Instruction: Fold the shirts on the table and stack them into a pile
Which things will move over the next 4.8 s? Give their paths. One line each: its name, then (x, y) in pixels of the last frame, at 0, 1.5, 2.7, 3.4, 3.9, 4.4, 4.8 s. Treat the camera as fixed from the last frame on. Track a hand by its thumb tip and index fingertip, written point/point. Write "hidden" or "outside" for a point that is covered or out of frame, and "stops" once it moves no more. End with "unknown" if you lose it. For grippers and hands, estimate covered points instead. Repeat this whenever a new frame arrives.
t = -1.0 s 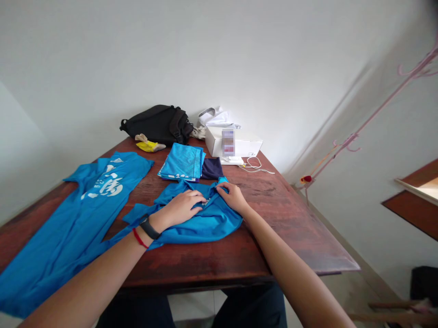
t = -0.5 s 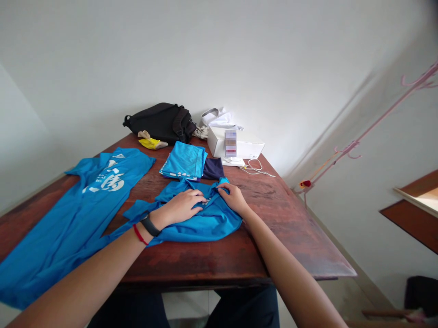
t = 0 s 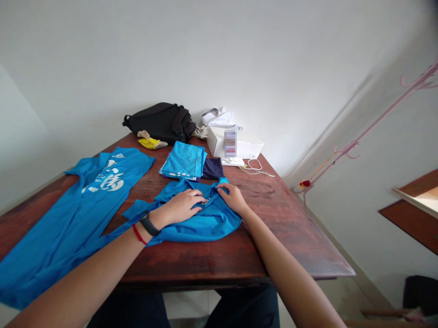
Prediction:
left hand: (202, 208)/(208, 203) (201, 209)/(207, 203) (202, 209)/(207, 204) (202, 208)/(208, 204) (196, 202)/(206, 195) (199, 203)/(203, 193) (199, 203)/(203, 200)
right hand: (219, 189)/(215, 189) (218, 190)/(215, 189) (218, 190)/(214, 190) (218, 190)/(215, 190) (249, 173)/(246, 173) (253, 174)/(250, 175) (248, 174)/(245, 176)

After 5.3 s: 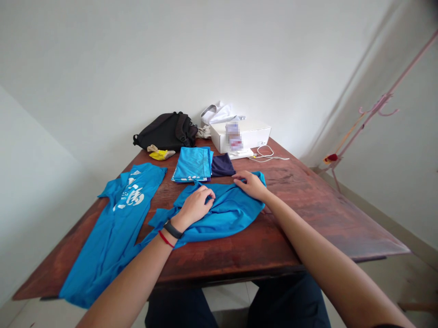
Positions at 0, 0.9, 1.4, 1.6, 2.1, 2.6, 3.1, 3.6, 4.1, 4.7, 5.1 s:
left hand: (213, 199)/(216, 200) (217, 204)/(226, 196) (217, 203)/(222, 197) (217, 205)/(223, 197) (218, 202)/(224, 192) (212, 190)/(215, 174) (210, 188)/(214, 173) (211, 188)/(216, 180) (210, 190)/(216, 183) (214, 192)/(213, 192) (203, 184)/(201, 185)
right hand: (235, 180)/(232, 178) (233, 193)/(229, 184) (235, 184)/(232, 180) (235, 180)/(233, 179) (233, 179)/(232, 180) (230, 181)/(230, 183) (232, 185)/(234, 182) (238, 181)/(241, 182) (239, 179)/(242, 180) (239, 178)/(241, 179) (241, 176)/(246, 178)

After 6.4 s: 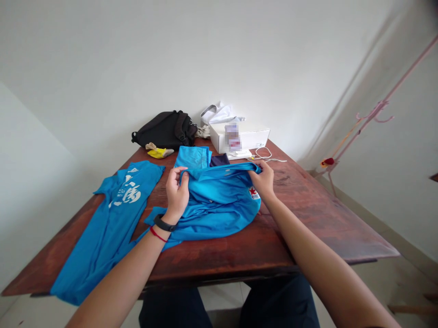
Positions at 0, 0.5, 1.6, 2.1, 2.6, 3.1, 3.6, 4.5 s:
blue PEAK T-shirt with red star badge: (214, 204) (213, 204) (212, 205) (213, 205) (213, 205) (212, 206) (212, 207) (213, 215)
left hand: (186, 172)/(187, 169) (192, 172)/(190, 172) (194, 174)/(194, 174) (192, 173)/(194, 172) (192, 173)/(194, 173) (187, 172)/(189, 174) (188, 173)/(188, 174) (211, 199)/(215, 196)
right hand: (249, 169)/(250, 167) (248, 169)/(247, 168) (251, 168)/(252, 174) (253, 167)/(252, 174) (252, 167)/(250, 169) (240, 171)/(238, 174) (236, 175)/(232, 177) (221, 196)/(226, 199)

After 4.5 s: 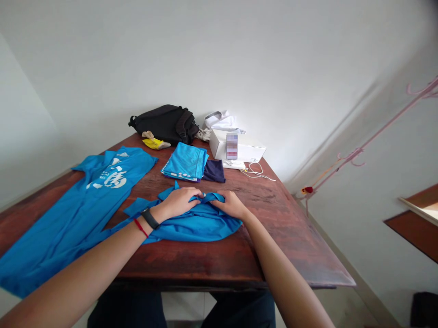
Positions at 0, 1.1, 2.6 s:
blue PEAK T-shirt with red star badge: (198, 218) (198, 218) (201, 210)
left hand: (200, 202)/(204, 199) (199, 202)/(204, 198) (191, 181)/(188, 177)
right hand: (211, 201)/(214, 205) (210, 201)/(214, 204) (233, 179)/(234, 184)

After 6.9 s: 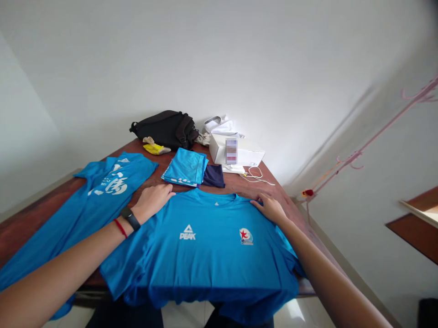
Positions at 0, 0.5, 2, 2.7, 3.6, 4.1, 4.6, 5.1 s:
left hand: (174, 193)/(169, 193) (210, 217)/(209, 199) (208, 211)/(207, 197) (208, 211)/(207, 197) unknown
right hand: (252, 201)/(256, 202) (224, 209)/(227, 197) (241, 199)/(239, 202) (239, 200)/(237, 206) (239, 201)/(237, 206) (243, 197)/(239, 211) (247, 203)/(240, 210) (246, 204)/(239, 212)

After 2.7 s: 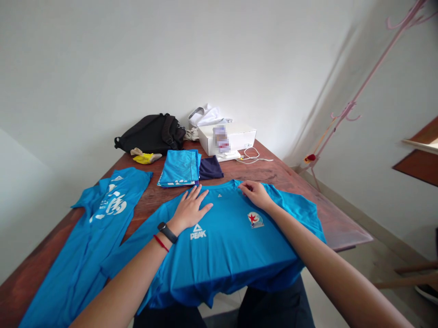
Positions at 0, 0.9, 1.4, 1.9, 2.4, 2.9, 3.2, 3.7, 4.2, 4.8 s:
right hand: (239, 186)/(239, 191) (240, 186)/(239, 191) (242, 182)/(242, 196) (248, 187)/(242, 195) (247, 187)/(242, 197) (252, 186)/(247, 191) (255, 186)/(254, 191) (254, 186)/(251, 192) (252, 186)/(250, 193) (251, 186)/(249, 195)

